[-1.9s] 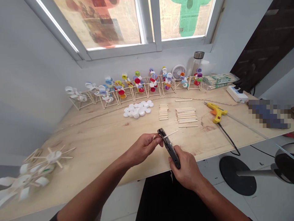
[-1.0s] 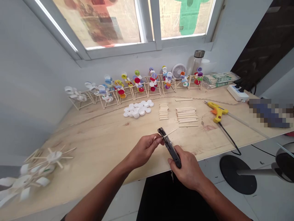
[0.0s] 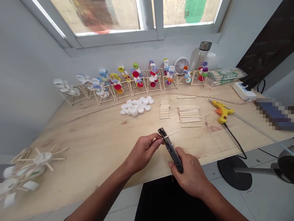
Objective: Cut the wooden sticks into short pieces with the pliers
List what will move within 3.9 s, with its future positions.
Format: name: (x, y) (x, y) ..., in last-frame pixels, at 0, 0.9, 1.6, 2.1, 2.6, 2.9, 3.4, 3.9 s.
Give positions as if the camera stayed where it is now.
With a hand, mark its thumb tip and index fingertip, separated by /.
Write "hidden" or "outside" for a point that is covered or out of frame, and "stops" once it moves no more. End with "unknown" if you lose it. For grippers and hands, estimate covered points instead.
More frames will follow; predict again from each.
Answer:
thin wooden stick: (167, 136) (170, 142) (170, 144) (172, 143) (171, 140) (172, 139) (170, 135) (168, 129)
short wooden stick piece: (155, 140) (155, 143) (155, 146) hidden hidden hidden hidden hidden
left hand: (163, 140)/(164, 147) (166, 143)/(164, 150) (167, 147)/(161, 158) (166, 147)/(165, 156) (166, 144)/(167, 149) (166, 143)/(167, 150) (164, 140)/(162, 147) (162, 136)/(161, 141)
right hand: (172, 164)/(174, 162) (175, 167)/(175, 165) (176, 167)/(176, 165) (175, 167)/(176, 165) (175, 163)/(175, 163) (174, 163)/(174, 162) (173, 160)/(174, 160) (172, 156)/(173, 158)

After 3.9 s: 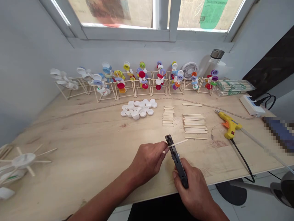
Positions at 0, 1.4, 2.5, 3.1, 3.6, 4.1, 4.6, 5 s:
black cutting pliers: (177, 160) (209, 162) (221, 170) outside (281, 190) (256, 183) (231, 166) (227, 171)
thin wooden stick: (175, 144) hidden (170, 130) stops
thin wooden stick: (196, 138) (196, 138) (196, 138) (196, 138) (202, 140) (204, 143) (213, 177) (204, 183)
short wooden stick piece: hidden hidden (178, 155) hidden hidden hidden (199, 181) (181, 175)
left hand: (167, 150)/(165, 156) (184, 157)/(181, 158) (180, 157)/(183, 154) (204, 164)/(206, 166) (193, 141)/(193, 139) (194, 146)/(193, 144) (214, 187)/(203, 186) (187, 178)/(191, 178)
right hand: (175, 174)/(177, 176) (201, 173)/(196, 169) (211, 178)/(207, 173) (278, 202)/(270, 189) (262, 189)/(251, 178) (240, 185)/(233, 175) (215, 171)/(212, 166) (210, 174)/(208, 171)

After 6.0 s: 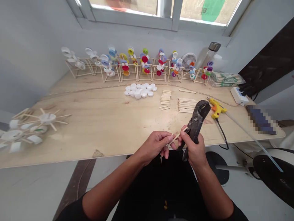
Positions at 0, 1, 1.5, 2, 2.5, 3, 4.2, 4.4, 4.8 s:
black cutting pliers: (195, 126) (197, 130) (197, 130) (195, 131) (184, 131) (178, 135) (171, 136) stops
thin wooden stick: (177, 137) (180, 139) (181, 138) (180, 133) (170, 115) (168, 115) (173, 124) (173, 124) (170, 124)
left hand: (176, 136)/(178, 145) (179, 141)/(178, 151) (180, 142)/(177, 152) (175, 136)/(177, 142) (166, 121)/(168, 126) (165, 121)/(166, 127) (166, 125)/(160, 136) stops
right hand: (182, 131)/(181, 131) (183, 135)/(183, 134) (184, 135)/(184, 134) (183, 135)/(182, 133) (174, 143)/(174, 138) (172, 147)/(170, 141) (172, 146)/(170, 140) (171, 147)/(170, 141) (169, 146)/(169, 145)

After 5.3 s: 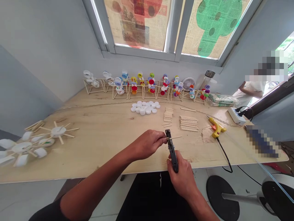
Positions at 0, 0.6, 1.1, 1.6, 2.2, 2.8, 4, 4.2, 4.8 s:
thin wooden stick: (172, 138) (172, 133) (173, 133) (172, 136) (173, 135) (166, 137) (172, 139) stops
left hand: (167, 139)/(166, 148) (168, 134)/(166, 142) (169, 134)/(166, 141) (166, 139)/(166, 138) (166, 139)/(167, 137) (162, 136)/(161, 139) (161, 143)/(163, 142) (162, 143)/(163, 144) (165, 144)/(166, 149)

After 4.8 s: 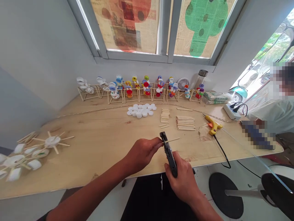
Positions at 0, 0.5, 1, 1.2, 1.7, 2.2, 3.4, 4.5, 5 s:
black cutting pliers: (169, 153) (167, 151) (166, 148) (166, 148) (167, 146) (165, 150) (165, 144) (165, 153) (166, 153)
thin wooden stick: (169, 141) (167, 139) (165, 135) (166, 134) (167, 134) (165, 137) (165, 133) (163, 141) (164, 140)
left hand: (161, 145)/(162, 150) (162, 141)/(164, 150) (159, 138)/(159, 144) (159, 137)/(158, 143) (159, 138)/(158, 138) (160, 140)/(160, 147) (156, 137)/(157, 136) (154, 146)/(157, 144) (155, 145)/(157, 143)
right hand: (168, 166)/(169, 164) (167, 164)/(167, 160) (165, 159)/(166, 160) (164, 158)/(165, 159) (165, 158)/(165, 157) (164, 162)/(164, 161) (164, 157)/(164, 157) (166, 164)/(166, 162) (166, 165)/(166, 163)

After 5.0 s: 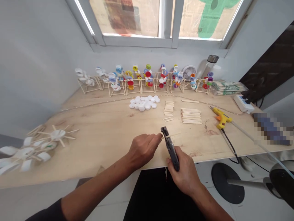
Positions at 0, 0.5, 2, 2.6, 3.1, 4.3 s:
black cutting pliers: (170, 148) (168, 146) (169, 145) (173, 152) (174, 157) (174, 165)
thin wooden stick: (169, 136) (167, 134) (168, 133) (171, 138) (174, 142) (176, 151)
left hand: (159, 140)/(162, 138) (159, 138)/(159, 138) (160, 136)/(160, 134) (164, 141)/(163, 140) (166, 146)/(165, 147) (165, 158)/(163, 165)
right hand: (171, 161)/(171, 159) (170, 157)/(171, 157) (169, 159)/(167, 154) (168, 171)/(167, 164) (173, 174)/(171, 168) (176, 179)/(173, 171)

